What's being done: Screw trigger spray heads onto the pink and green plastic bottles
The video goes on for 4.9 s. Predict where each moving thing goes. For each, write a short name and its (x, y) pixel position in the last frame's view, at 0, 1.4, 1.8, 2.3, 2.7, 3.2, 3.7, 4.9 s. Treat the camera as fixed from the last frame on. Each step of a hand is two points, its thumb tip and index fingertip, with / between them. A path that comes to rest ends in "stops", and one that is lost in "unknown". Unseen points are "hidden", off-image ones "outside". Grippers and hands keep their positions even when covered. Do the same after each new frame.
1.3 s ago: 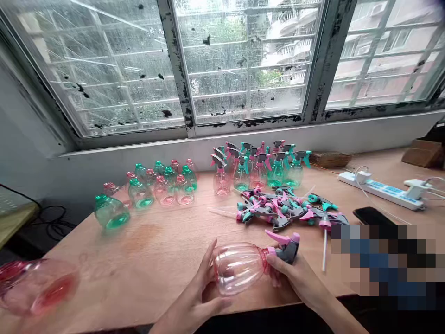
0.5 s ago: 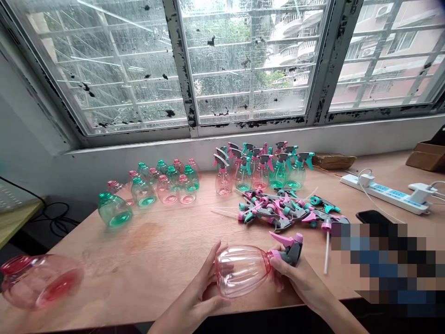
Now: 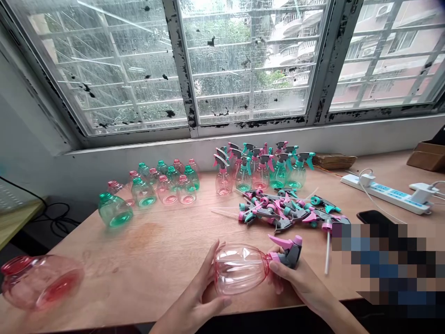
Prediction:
pink spray bottle with trigger head: (246, 268) (244, 271) (241, 274) (241, 274) (240, 268) (242, 268) (243, 266) (240, 187)
left hand: (228, 298)/(216, 243) (226, 296)/(218, 243) (225, 299)/(215, 243) (222, 302)/(213, 243) (219, 280)/(216, 242) (222, 295)/(212, 242) (228, 295)/(213, 239) (237, 229)/(231, 199)
right hand: (269, 261)/(270, 278) (265, 267)/(270, 280) (263, 273)/(270, 283) (264, 275)/(267, 274) (265, 279)/(262, 263) (265, 272)/(263, 263) (263, 273)/(266, 275) (258, 191)/(261, 193)

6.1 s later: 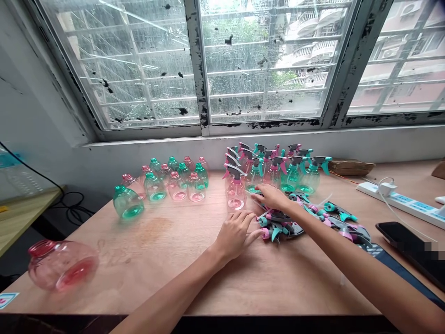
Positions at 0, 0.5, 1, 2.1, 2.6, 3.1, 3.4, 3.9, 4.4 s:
pink plastic bottle: (196, 189) (196, 189) (196, 189) (200, 195) (222, 276) (258, 282) (256, 282) (246, 276) (245, 268)
pink and grey trigger spray head: hidden hidden (274, 213) (357, 175) (342, 222) (329, 262) (322, 286) (301, 269) (303, 273)
teal and grey trigger spray head: (277, 232) (278, 246) (280, 250) stops
left hand: (266, 233)/(260, 218) (245, 216)/(243, 209) (238, 206)/(236, 202) (207, 185)/(203, 177) (230, 287)/(217, 250) (270, 323)/(253, 253) (255, 315)/(248, 258) (245, 303)/(228, 242) (240, 294)/(230, 242)
right hand: (254, 196)/(255, 192) (258, 215)/(259, 210) (265, 209)/(263, 205) (348, 182)/(364, 150) unknown

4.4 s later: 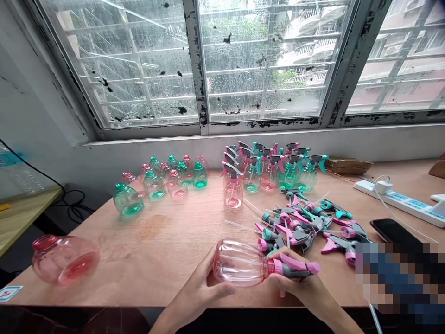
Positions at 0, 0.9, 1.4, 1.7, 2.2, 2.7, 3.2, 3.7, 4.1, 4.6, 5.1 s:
left hand: (234, 287)/(226, 239) (235, 296)/(216, 234) (237, 300)/(219, 236) (237, 303)/(221, 237) (236, 308)/(222, 239) (237, 300)/(220, 236) (236, 300)/(221, 236) (237, 300)/(220, 236) (238, 312)/(221, 237) (235, 299)/(223, 239) (234, 300)/(219, 237)

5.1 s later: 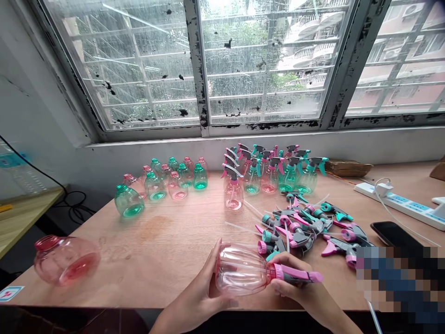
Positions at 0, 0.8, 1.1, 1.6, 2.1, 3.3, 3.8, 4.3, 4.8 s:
left hand: (234, 301)/(219, 238) (234, 292)/(218, 239) (235, 293)/(220, 240) stops

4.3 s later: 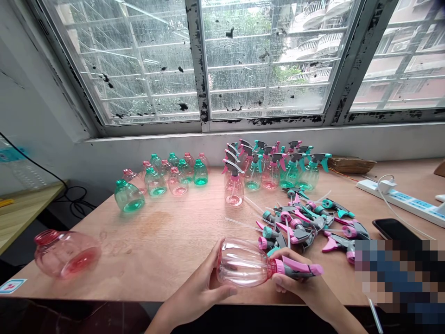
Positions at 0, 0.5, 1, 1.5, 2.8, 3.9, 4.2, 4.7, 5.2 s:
left hand: (235, 289)/(225, 238) (235, 290)/(225, 237) (235, 290)/(225, 237) (235, 290)/(224, 237) (232, 292)/(221, 235) (234, 300)/(220, 235) (236, 303)/(221, 235) (236, 303)/(223, 234) (233, 297)/(221, 235)

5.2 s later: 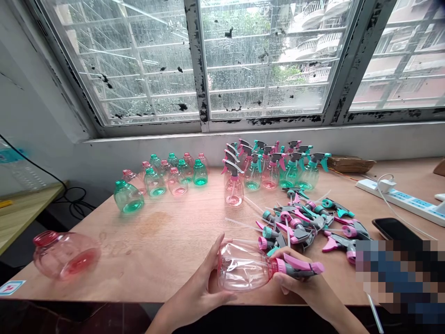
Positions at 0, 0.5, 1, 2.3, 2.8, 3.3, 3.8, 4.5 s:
left hand: (233, 297)/(221, 235) (233, 298)/(220, 234) (235, 297)/(222, 236) (233, 292)/(220, 233) (233, 293)/(222, 235) (233, 293)/(221, 237) (233, 292)/(222, 237) (237, 306)/(219, 233)

